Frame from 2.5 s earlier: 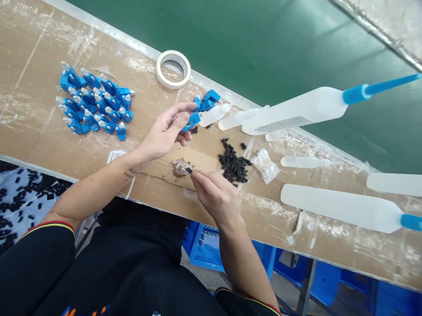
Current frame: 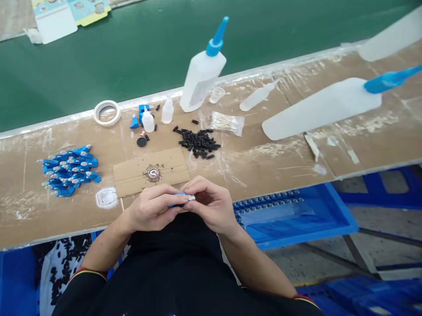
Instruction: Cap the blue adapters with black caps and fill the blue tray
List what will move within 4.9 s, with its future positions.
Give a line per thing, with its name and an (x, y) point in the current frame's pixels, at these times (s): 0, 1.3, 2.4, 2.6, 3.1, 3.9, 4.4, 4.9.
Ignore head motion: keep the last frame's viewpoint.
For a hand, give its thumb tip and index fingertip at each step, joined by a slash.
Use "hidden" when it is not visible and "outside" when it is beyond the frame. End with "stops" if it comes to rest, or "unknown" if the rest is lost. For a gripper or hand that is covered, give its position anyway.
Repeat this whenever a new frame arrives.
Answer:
blue adapter with white tip: (93, 177) hidden hidden hidden hidden (92, 180) (122, 197) (144, 204)
small black cap: hidden hidden hidden hidden hidden hidden (179, 167) (162, 194)
left hand: (178, 208)/(189, 202) (207, 232)/(219, 235) (208, 237)/(216, 239) (208, 239)/(216, 241) unknown
right hand: (182, 204)/(183, 196) (254, 214)/(249, 216) (241, 207)/(245, 212) (240, 207)/(244, 212) (306, 213)/(317, 223) (188, 150)/(186, 149) (183, 166)/(177, 164) (165, 197)/(158, 200)

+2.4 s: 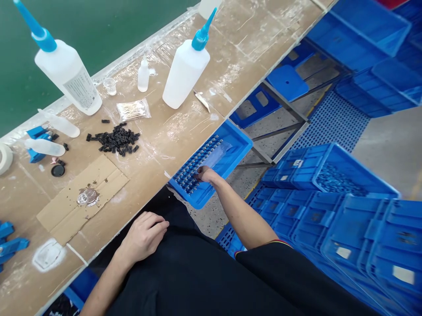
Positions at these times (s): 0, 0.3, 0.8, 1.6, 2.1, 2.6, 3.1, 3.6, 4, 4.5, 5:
blue adapter with white tip: hidden hidden hidden (14, 259) (41, 266) (74, 253) (64, 257) (54, 263) (58, 260) (78, 238) (73, 243)
small black cap: hidden hidden hidden hidden (98, 189) (88, 230) (84, 211) (86, 212) (84, 211) (83, 224) (81, 231)
right hand: (191, 174)/(195, 176) (191, 175)/(195, 176) (218, 160)/(226, 163) (108, 162)/(109, 160) (101, 185)/(94, 188) (97, 228)/(83, 241) (88, 209)/(89, 212) (91, 209)/(91, 214) (89, 211)/(87, 214) (90, 223)/(80, 229) (90, 229)/(79, 240)

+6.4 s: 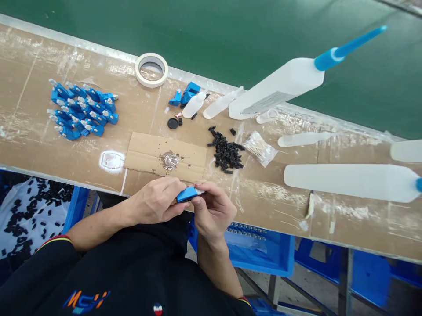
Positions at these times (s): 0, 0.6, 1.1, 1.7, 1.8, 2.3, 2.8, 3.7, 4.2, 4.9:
blue adapter with white tip: (188, 194) (206, 242) (233, 236) hidden hidden hidden hidden hidden hidden hidden
blue adapter with white tip: (96, 130) hidden hidden hidden hidden hidden hidden (154, 195) (154, 183) (127, 168)
small black cap: hidden hidden hidden hidden hidden hidden hidden (199, 186) (176, 182) (187, 161)
left hand: (190, 203)/(188, 197) (206, 245)/(204, 238) (207, 216)/(224, 217) (207, 217)/(219, 219) (207, 217)/(218, 218) (185, 212)/(200, 220) unknown
right hand: (193, 196)/(195, 186) (220, 244)/(207, 244) (238, 241)/(234, 242) (220, 234)/(223, 235) (218, 233)/(223, 234) (247, 241)/(250, 242) (257, 176)/(248, 174) (190, 188)/(199, 192) (175, 188)/(177, 187) (187, 165)/(188, 164)

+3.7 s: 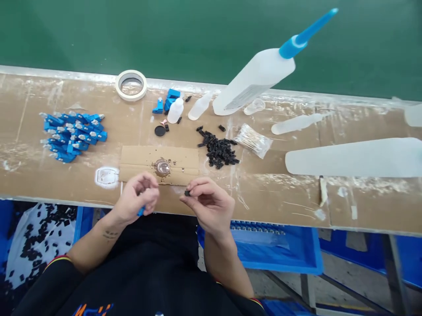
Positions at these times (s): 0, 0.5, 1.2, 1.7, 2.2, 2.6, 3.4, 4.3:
blue adapter with white tip: (141, 209) (144, 197) (117, 185) (112, 187) (140, 183) (155, 187) (155, 195) (187, 217)
small black cap: (187, 192) (165, 192) (175, 168) (164, 169) (181, 170) (179, 181) hidden hidden
left hand: (159, 189)/(155, 186) (162, 193)/(162, 194) (115, 182)/(109, 163) (112, 182)/(111, 170) (137, 180)/(144, 168) (158, 191)/(160, 181) (158, 203)/(163, 199) (179, 218)/(179, 228)
right hand: (179, 196)/(189, 199) (165, 198)/(166, 197) (176, 173)/(177, 171) (170, 173)/(165, 173) (180, 174)/(186, 171) (178, 186)/(183, 182) (163, 204)/(154, 198) (196, 218)/(187, 215)

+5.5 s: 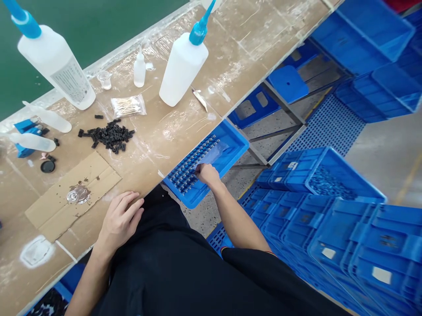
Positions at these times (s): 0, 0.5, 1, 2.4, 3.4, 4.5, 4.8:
blue adapter with white tip: hidden hidden hidden (66, 262) hidden (64, 243) (68, 259)
small black cap: hidden hidden hidden (77, 248) (69, 243) (77, 216) (74, 241)
left hand: (139, 208)/(144, 201) (127, 219)/(135, 215) (16, 243)/outside (72, 250)/(84, 250) (66, 247)/(72, 246) (50, 242)/(65, 222) (44, 259)/(85, 227)
right hand: (198, 173)/(196, 172) (195, 175)/(197, 173) (142, 153)/(141, 152) (89, 243)/(62, 264) (78, 240)/(64, 255) (83, 219)/(75, 218) (86, 236)/(64, 253)

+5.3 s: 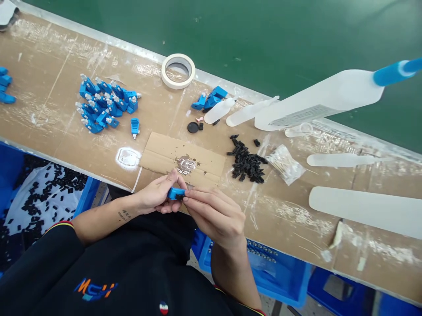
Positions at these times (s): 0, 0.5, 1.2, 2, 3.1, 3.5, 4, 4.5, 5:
blue adapter with white tip: (176, 193) (184, 210) (204, 221) (201, 227) hidden hidden hidden hidden hidden
small black cap: (181, 198) (196, 220) hidden hidden hidden hidden hidden hidden hidden
left hand: (181, 165)/(185, 190) (197, 233)/(186, 211) (212, 233)/(205, 220) (209, 231)/(200, 224) (216, 236)/(228, 239) (215, 236)/(225, 238) (216, 237)/(225, 239) (215, 238)/(224, 241) (142, 130)/(135, 101)
right hand: (185, 204)/(180, 203) (196, 221)/(197, 201) (216, 225)/(216, 227) (211, 225)/(202, 228) (234, 247)/(237, 253) (239, 248)/(242, 249) (234, 247)/(239, 249) (227, 245)/(233, 247) (304, 224)/(290, 220)

